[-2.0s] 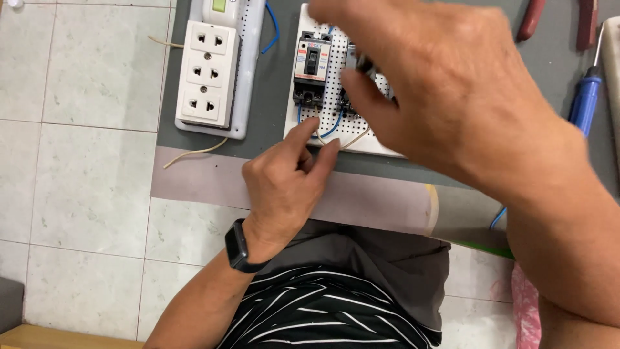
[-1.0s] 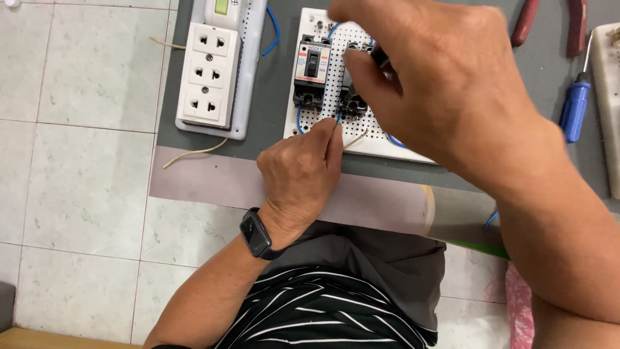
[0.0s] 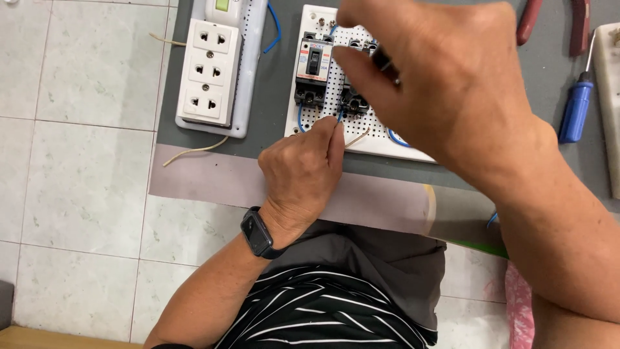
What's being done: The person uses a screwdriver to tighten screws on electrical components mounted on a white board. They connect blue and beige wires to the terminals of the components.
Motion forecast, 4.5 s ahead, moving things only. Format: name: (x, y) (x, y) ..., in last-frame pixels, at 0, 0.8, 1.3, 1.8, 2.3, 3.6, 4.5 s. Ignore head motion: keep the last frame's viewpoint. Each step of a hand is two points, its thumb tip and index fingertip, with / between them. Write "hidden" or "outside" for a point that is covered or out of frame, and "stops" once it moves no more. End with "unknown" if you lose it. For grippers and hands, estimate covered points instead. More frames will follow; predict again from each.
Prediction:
screwdriver with blue and black handle: (384, 63) (377, 57) (385, 52) (394, 48) (402, 43) hidden (383, 53)
left hand: (337, 124)/(331, 135) (336, 124)/(329, 136) (335, 123)/(330, 139) (342, 135)/(336, 118) unknown
right hand: (351, 51)/(348, 24) (364, 55)/(339, 21) (364, 63)/(324, 37) (360, 61)/(337, 31) (364, 40)/(361, 1) (383, 63)/(333, 32) (361, 42)/(358, 15)

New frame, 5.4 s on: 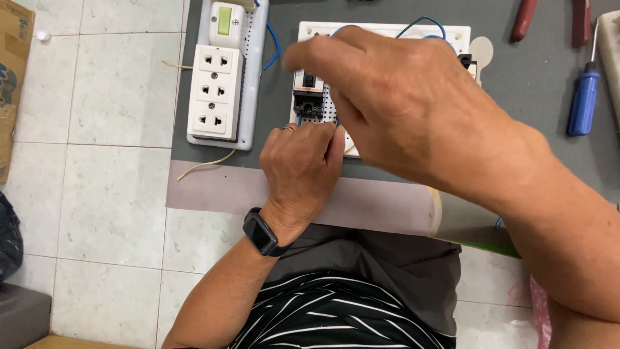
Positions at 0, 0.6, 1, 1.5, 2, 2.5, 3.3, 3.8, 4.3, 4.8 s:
left hand: (334, 125)/(327, 144) (339, 125)/(329, 142) (339, 126)/(329, 147) (325, 129)/(325, 149) (337, 127)/(327, 147) (331, 130)/(322, 157) (334, 125)/(329, 148) stops
right hand: (356, 77)/(307, 58) (351, 60)/(333, 30) (367, 68)/(322, 41) (359, 91)/(299, 63) (350, 62)/(312, 53) (368, 64)/(356, 76) (364, 72)/(308, 72) (364, 65)/(346, 67) (367, 57)/(348, 56) (367, 59)/(334, 53)

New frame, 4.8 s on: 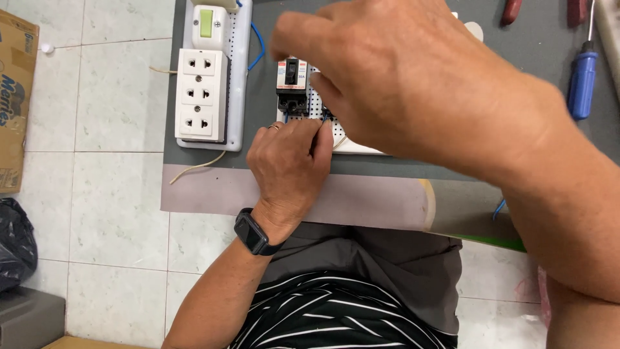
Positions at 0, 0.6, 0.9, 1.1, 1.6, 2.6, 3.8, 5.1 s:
screwdriver with blue and black handle: hidden hidden hidden hidden hidden (334, 58) hidden (344, 74)
right hand: (340, 55)/(306, 50) (338, 59)/(297, 51) (324, 51)/(310, 44) (339, 64)/(307, 64) (323, 47)/(288, 48) (330, 57)/(300, 35) (330, 39)/(321, 54) (332, 87)/(337, 68)

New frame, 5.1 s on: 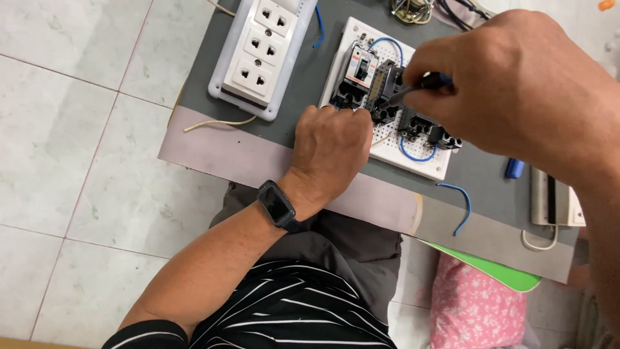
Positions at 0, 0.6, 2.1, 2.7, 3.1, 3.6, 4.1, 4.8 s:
screwdriver with blue and black handle: (424, 83) (434, 72) (444, 75) (443, 71) (445, 72) (436, 65) (426, 70) (437, 59)
left hand: (358, 118)/(352, 144) (363, 119)/(358, 143) (355, 117)/(355, 147) (359, 115)/(357, 146) (357, 116)/(357, 146) (362, 117)/(359, 141) (367, 118)/(358, 142) (371, 121)/(360, 137)
right hand: (410, 91)/(417, 76) (421, 87)/(449, 54) (419, 89)/(452, 62) (420, 83)/(466, 71) (413, 80)/(474, 70) (408, 66)/(418, 57) (414, 74)/(403, 53) (420, 62)/(428, 53)

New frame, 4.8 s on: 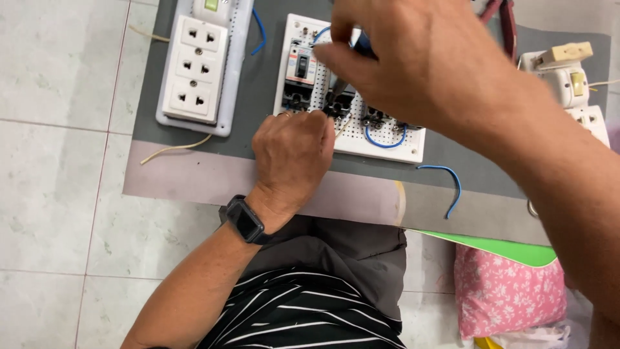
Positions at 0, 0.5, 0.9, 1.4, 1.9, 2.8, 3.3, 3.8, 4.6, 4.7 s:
screwdriver with blue and black handle: (358, 48) (352, 67) (353, 57) (350, 64) (355, 52) (363, 50) (357, 56) (357, 59) (363, 54) (358, 60)
right hand: (342, 55)/(349, 44) (341, 77)/(325, 47) (337, 64)/(328, 32) (335, 69)/(321, 33) (357, 64)/(317, 37) (357, 56)/(326, 31) (344, 63)/(315, 25) (352, 65)/(304, 19) (341, 62)/(314, 13) (348, 67)/(303, 17)

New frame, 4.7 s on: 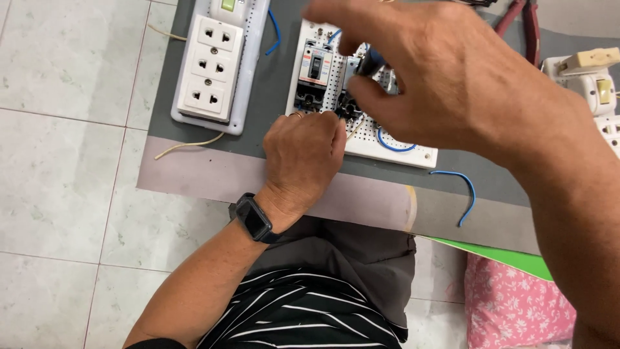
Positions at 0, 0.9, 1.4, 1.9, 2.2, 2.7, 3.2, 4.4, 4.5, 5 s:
screwdriver with blue and black handle: (370, 63) (369, 65) (381, 53) (392, 59) (390, 56) (381, 55) (386, 48) (373, 49) stops
left hand: (338, 120)/(324, 143) (339, 121)/(325, 143) (336, 119)/(323, 141) (337, 120)/(325, 142) (336, 119)/(323, 143) (334, 119)/(323, 142) (337, 120)/(326, 137) (335, 120)/(322, 137) (336, 119)/(324, 134) (340, 119)/(327, 131)
right hand: (360, 71)/(316, 20) (365, 71)/(319, 28) (360, 62)/(399, 44) (390, 67)/(410, 52) (374, 66)/(414, 53) (358, 69)/(375, 43) (357, 48)/(358, 26) (348, 63)/(380, 59) (345, 60)/(380, 60) (347, 57)/(382, 64)

